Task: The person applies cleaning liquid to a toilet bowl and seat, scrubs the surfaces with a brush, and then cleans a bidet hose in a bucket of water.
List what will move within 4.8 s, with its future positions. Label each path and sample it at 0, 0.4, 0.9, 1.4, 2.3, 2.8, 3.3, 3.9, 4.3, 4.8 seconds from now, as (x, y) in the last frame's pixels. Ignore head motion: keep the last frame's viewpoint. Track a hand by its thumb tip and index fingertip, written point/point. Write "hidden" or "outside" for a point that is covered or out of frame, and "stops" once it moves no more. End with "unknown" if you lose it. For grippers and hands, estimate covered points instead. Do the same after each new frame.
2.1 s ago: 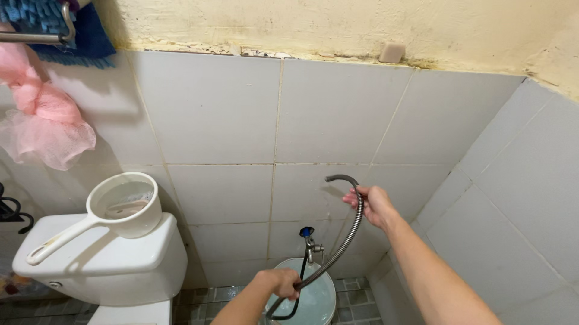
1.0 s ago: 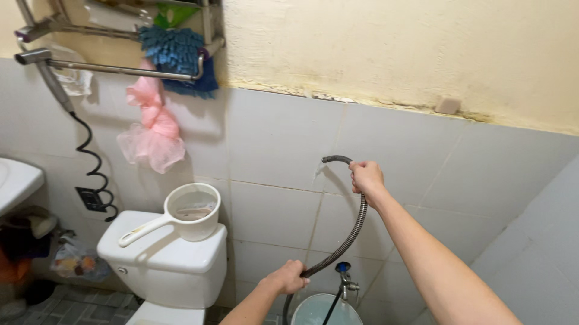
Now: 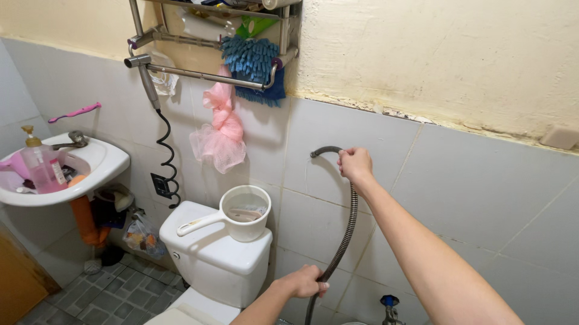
flexible metal bidet hose: (341, 249) (358, 250) (423, 278) (458, 289) (514, 301) (532, 309) (576, 313) outside outside outside
left hand: (327, 286)/(320, 292) (342, 290)/(334, 297) (392, 307)/(383, 310) (418, 312)/(408, 314) (465, 314)/(455, 314) (481, 319)/(473, 316) (521, 324)/(511, 317) outside outside outside
right hand: (341, 151)/(339, 158) (363, 153)/(363, 157) (463, 178)/(462, 184) (534, 199)/(529, 206) outside outside outside outside outside outside

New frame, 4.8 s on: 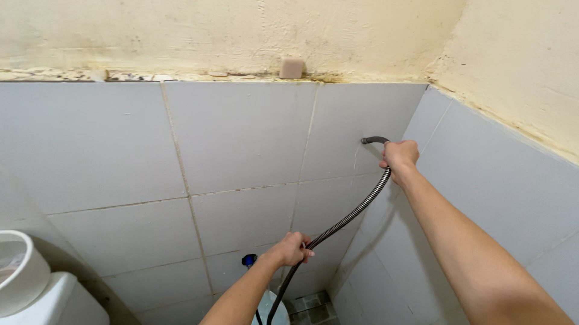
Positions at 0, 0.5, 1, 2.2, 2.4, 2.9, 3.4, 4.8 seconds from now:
flexible metal bidet hose: (339, 225) (299, 239) (236, 248) (242, 258) (267, 259) (324, 262) (350, 247) (352, 200)
left hand: (313, 253)/(308, 253) (271, 275)/(271, 270) (218, 297)/(219, 291) (220, 299)/(221, 290) (242, 294)/(240, 290) (297, 285)/(288, 288) (320, 269)/(311, 277) (313, 222)/(304, 229)
right hand: (387, 145)/(386, 149) (322, 146)/(325, 152) (222, 151)/(226, 158) (255, 158)/(254, 166) (291, 161)/(288, 169) (387, 183)/(386, 186) (426, 178)/(424, 180) (440, 141)/(434, 146)

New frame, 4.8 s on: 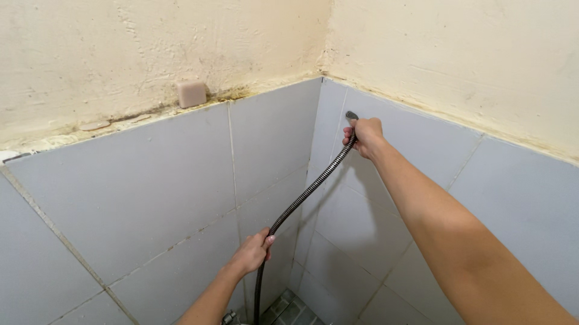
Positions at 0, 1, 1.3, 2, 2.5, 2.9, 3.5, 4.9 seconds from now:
flexible metal bidet hose: (300, 200) (362, 233) (395, 261) (447, 300) (488, 323) outside outside outside
left hand: (273, 235)/(267, 246) (327, 256)/(317, 265) (355, 281)/(344, 289) (395, 313)/(382, 319) outside outside outside outside
right hand: (353, 122)/(349, 127) (437, 158)/(436, 161) (482, 184)/(482, 189) (566, 232)/(565, 237) outside outside outside outside

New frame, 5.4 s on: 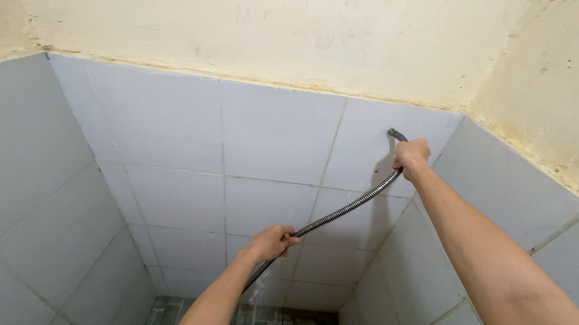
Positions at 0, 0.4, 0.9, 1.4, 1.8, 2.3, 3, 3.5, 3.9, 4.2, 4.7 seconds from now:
flexible metal bidet hose: (332, 217) (349, 219) (358, 219) (364, 218) (350, 217) (348, 219) (364, 235) (366, 247) (372, 257) (373, 262) (370, 279)
left hand: (297, 239)/(292, 242) (315, 239)/(309, 243) (325, 237)/(318, 242) (329, 237)/(322, 243) (318, 236)/(312, 244) (311, 238)/(302, 249) (321, 249)/(313, 260) (321, 258)/(309, 271) (319, 266)/(309, 282) (319, 269)/(310, 287) (316, 285)/(304, 305)
right hand: (404, 150)/(401, 153) (424, 158)/(422, 160) (436, 162)/(434, 164) (443, 162)/(440, 166) (428, 153)/(427, 157) (436, 159)/(431, 158) (479, 181)/(475, 179) (505, 195)/(497, 198) (520, 204)/(506, 205) (526, 211)/(511, 212) (523, 226)/(508, 226)

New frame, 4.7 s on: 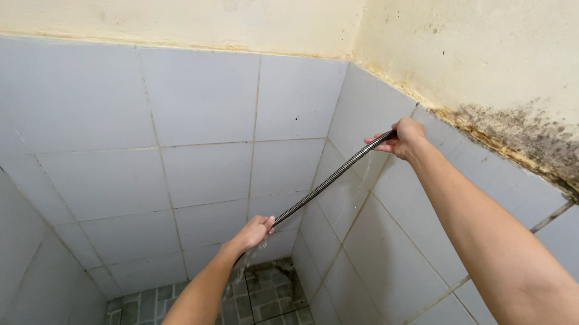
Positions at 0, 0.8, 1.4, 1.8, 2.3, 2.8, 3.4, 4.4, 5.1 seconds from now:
flexible metal bidet hose: (313, 194) (349, 235) (371, 259) (382, 264) (401, 282) (411, 286) (427, 291) (441, 303) (350, 231)
left hand: (273, 215)/(267, 234) (307, 247)/(293, 264) (325, 266)/(305, 284) (332, 263)/(312, 280) (350, 274)/(330, 290) (360, 281)/(334, 291) (376, 287)/(349, 296) (388, 297)/(359, 306) (311, 236)/(295, 252)
right hand: (398, 125)/(391, 129) (456, 168)/(448, 174) (495, 199)/(486, 202) (530, 226)/(513, 230) (570, 272)/(548, 275) (574, 280)/(561, 284) outside outside (463, 189)/(453, 193)

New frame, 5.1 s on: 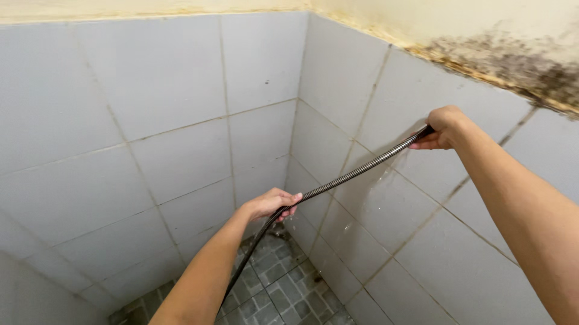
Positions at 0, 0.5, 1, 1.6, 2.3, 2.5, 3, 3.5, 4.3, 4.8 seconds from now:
flexible metal bidet hose: (337, 181) (288, 159) (236, 157) (176, 180) (119, 240) (97, 272) outside outside outside outside
left hand: (302, 194)/(290, 213) (263, 181)/(258, 195) (221, 186)/(220, 199) (169, 215)/(172, 229) (122, 288)/(127, 299) outside outside outside outside outside
right hand: (430, 120)/(421, 125) (353, 86)/(349, 88) (271, 69)/(269, 76) (179, 81)/(180, 88) (82, 127)/(88, 133) (62, 150)/(66, 155) (18, 212)/(22, 210) outside/(9, 281) outside/(10, 322) (42, 323)/(38, 318)

